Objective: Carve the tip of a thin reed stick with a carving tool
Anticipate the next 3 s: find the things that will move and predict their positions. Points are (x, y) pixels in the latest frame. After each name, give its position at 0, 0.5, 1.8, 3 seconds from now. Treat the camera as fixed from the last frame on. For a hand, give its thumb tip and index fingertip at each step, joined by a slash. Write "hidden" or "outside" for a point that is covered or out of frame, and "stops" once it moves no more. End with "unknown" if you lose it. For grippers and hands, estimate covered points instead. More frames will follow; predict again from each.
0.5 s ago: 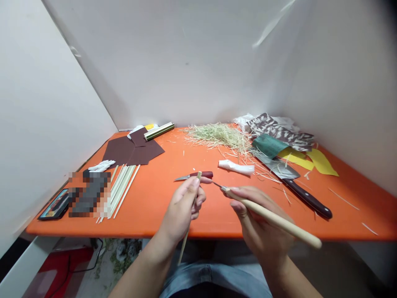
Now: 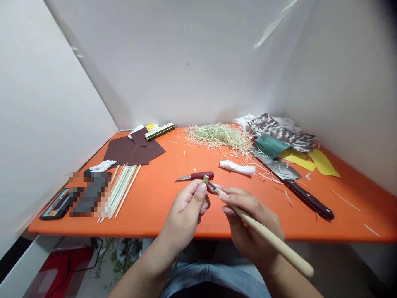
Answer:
thin reed stick: (202, 192) (207, 186) (205, 185) (207, 189)
carving tool with long pale wooden handle: (261, 229) (267, 226) (263, 220) (241, 168)
left hand: (205, 183)/(211, 195) (209, 188)/(211, 204) (207, 185)/(212, 201) (207, 192)/(210, 204)
right hand: (224, 206)/(220, 199) (229, 205)/(224, 200) (227, 203)/(223, 200) (225, 173)/(223, 177)

